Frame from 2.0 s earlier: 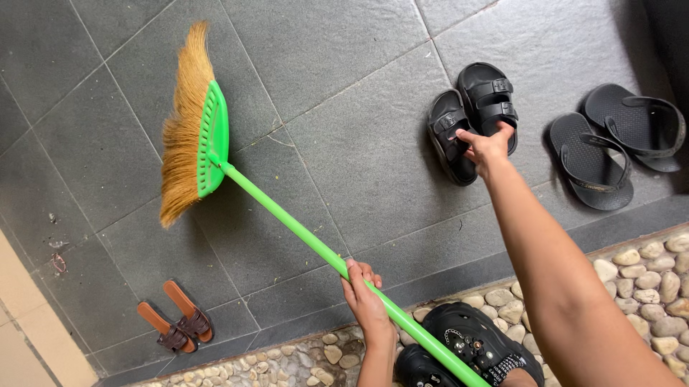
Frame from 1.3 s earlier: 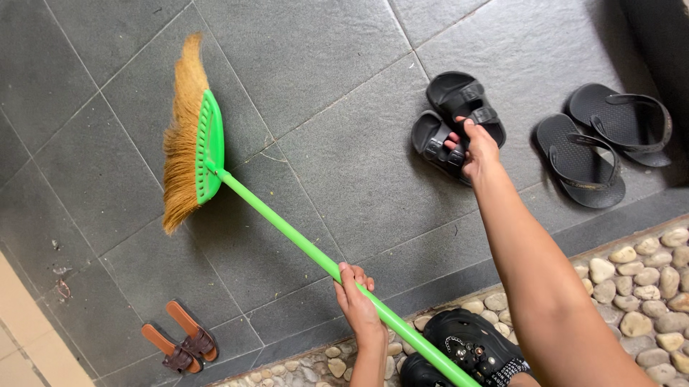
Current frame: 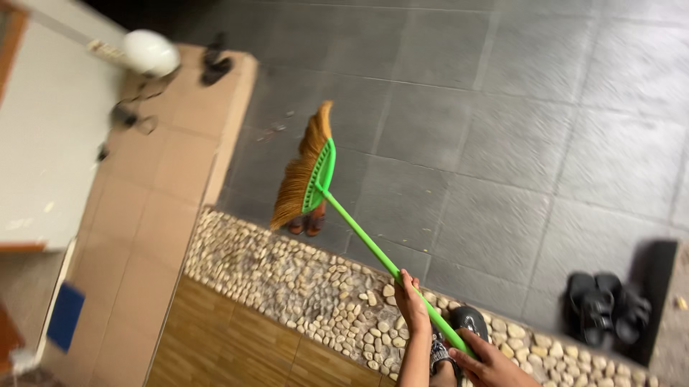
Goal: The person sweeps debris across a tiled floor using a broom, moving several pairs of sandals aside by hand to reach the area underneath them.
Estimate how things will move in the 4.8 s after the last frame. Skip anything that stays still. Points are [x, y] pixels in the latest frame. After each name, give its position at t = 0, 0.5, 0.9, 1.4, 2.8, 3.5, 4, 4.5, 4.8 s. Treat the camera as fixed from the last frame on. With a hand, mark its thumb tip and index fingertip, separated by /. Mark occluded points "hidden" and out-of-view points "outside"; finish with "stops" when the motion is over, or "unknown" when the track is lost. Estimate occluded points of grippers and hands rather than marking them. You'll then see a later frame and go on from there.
green broom with straw bristles: [351, 221] [224, 246] [198, 244] [237, 236] [241, 200] [430, 185] [560, 241] [603, 268] [588, 260]
pair of brown slide sandals: [307, 220] [307, 220] [307, 220] [307, 220] [374, 226] [605, 349] outside outside outside
left hand: [400, 271]/[410, 273] [277, 268]/[290, 264] [239, 263]/[249, 263] [271, 245]/[278, 244] [289, 253]/[296, 251] [448, 272]/[450, 278] [552, 320]/[550, 328] [566, 355]/[560, 362] [561, 352]/[556, 360]
right hand: [453, 353]/[458, 338] [332, 322]/[337, 311] [291, 245]/[292, 246] [318, 223]/[317, 215] [377, 217]/[385, 220] [594, 345]/[599, 343] outside outside outside

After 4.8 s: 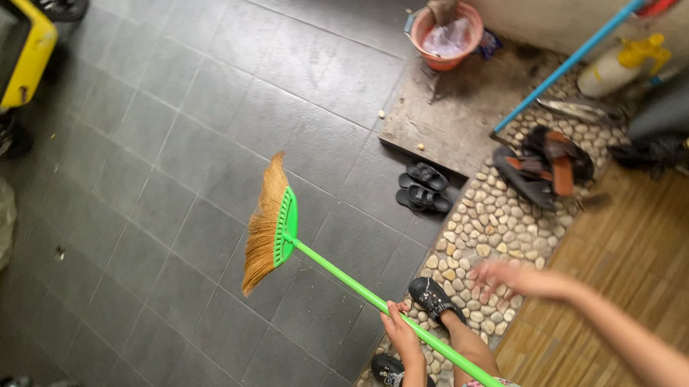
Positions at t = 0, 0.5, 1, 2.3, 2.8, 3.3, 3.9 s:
green broom with straw bristles: [328, 266] [247, 362] outside outside outside outside outside
left hand: [390, 305]/[400, 306] [311, 348]/[325, 335] outside outside outside outside outside
right hand: [487, 270]/[474, 275] outside/[380, 376] outside outside outside outside outside

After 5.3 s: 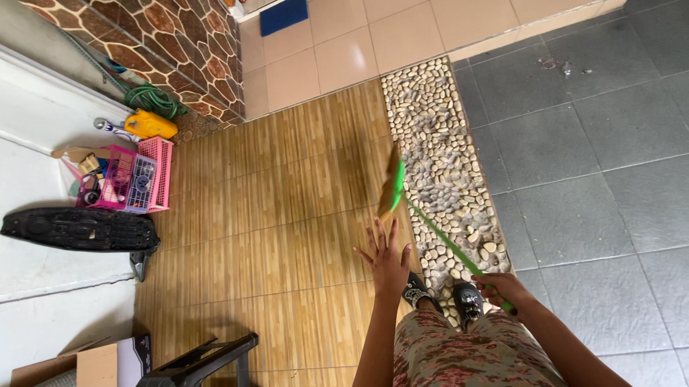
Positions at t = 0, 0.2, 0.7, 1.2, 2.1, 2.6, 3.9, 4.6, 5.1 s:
green broom with straw bristles: [425, 219] [442, 242] [491, 200] [507, 251] [279, 351] [306, 325] [265, 335] outside [246, 282]
left hand: [409, 244]/[395, 220] [426, 244]/[412, 219] [443, 258]/[429, 231] [442, 266]/[428, 239] [306, 359]/[279, 345] outside outside outside outside
right hand: [481, 278]/[476, 283] [495, 278]/[490, 287] [510, 294]/[513, 289] [566, 292]/[563, 299] [349, 360]/[349, 354] [346, 322]/[351, 326] [305, 333]/[312, 335] [297, 373]/[300, 365] [285, 313]/[292, 307]

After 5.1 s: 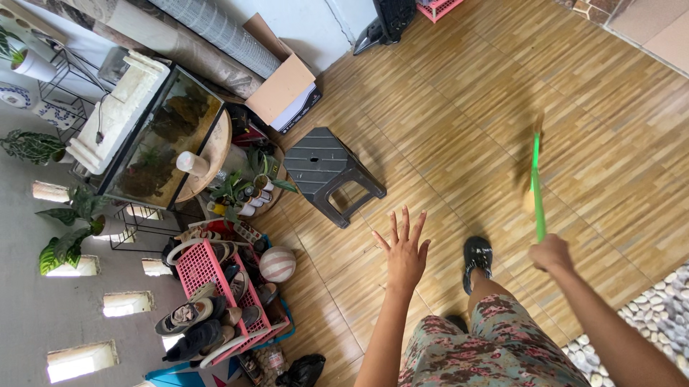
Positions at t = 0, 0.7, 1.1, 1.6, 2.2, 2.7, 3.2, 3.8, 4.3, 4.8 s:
green broom with straw bristles: [536, 185] [454, 153] [570, 112] [388, 97] [477, 77] [328, 89] [339, 76] [462, 50] [360, 85] [494, 85]
left hand: [429, 241]/[423, 213] [451, 140]/[445, 111] [434, 127]/[428, 100] [380, 86]/[379, 56] [358, 83]/[359, 56] [325, 83]/[320, 59] [310, 95]/[306, 76] [346, 78]/[345, 54] [354, 78]/[358, 50] [363, 79]/[367, 51]
right hand: [536, 250]/[541, 251] [512, 185]/[509, 192] [566, 167]/[573, 174] [437, 132]/[438, 132] [461, 127]/[468, 133] [371, 110]/[372, 114] [371, 92]/[370, 95] [437, 98]/[445, 102] [391, 108]/[384, 113] [488, 115]/[484, 123]

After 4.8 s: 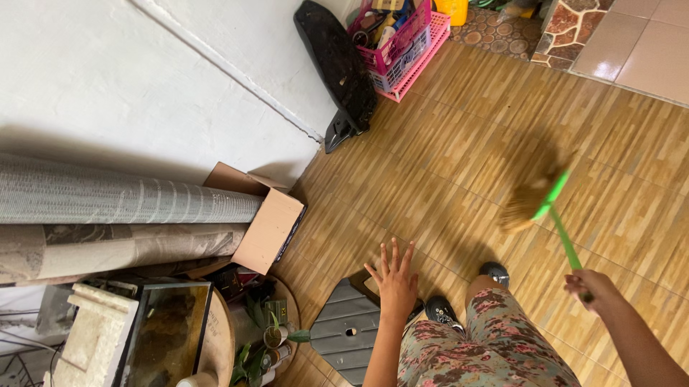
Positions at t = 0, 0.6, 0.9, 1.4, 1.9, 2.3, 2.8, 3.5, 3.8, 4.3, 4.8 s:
green broom with straw bristles: [557, 219] [460, 187] [502, 205] outside [482, 109] [474, 94] [633, 92] [487, 71] [588, 72] [555, 55] [649, 133]
left hand: [414, 273]/[411, 242] [484, 198]/[484, 171] [523, 180]/[529, 153] [530, 150]/[538, 121] [485, 94]/[496, 67] [462, 83]/[472, 59] [490, 71]/[503, 49] [487, 57]/[502, 33] [475, 63]/[485, 45] [548, 57]/[572, 31] [614, 69]/[639, 44]
right hand: [570, 262]/[563, 267] [523, 229]/[512, 234] [582, 245]/[568, 251] [643, 214]/[641, 222] [526, 156]/[517, 163] [508, 126]/[499, 130] [568, 131]/[571, 141] [499, 111]/[496, 117] [584, 117]/[573, 122] [537, 112]/[535, 121] outside/[666, 189]

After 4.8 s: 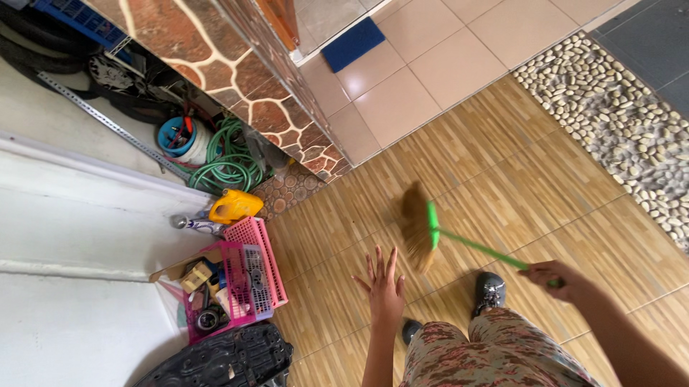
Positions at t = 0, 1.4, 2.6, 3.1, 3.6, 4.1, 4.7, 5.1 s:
green broom with straw bristles: [458, 239] [596, 144] [590, 80] [468, 112] [659, 57] [605, 60] outside [668, 46]
left hand: [402, 274]/[394, 249] [494, 199]/[497, 166] [445, 121]/[450, 92] [498, 91]/[510, 60] [544, 77]/[551, 47] [591, 66]/[601, 34] [600, 54]/[609, 22] [623, 51]/[635, 18]
right hand: [528, 262]/[515, 269] [578, 215]/[583, 218] [532, 145]/[540, 148] [522, 144]/[512, 148] [680, 93]/[664, 102] [650, 121]/[634, 127] outside outside

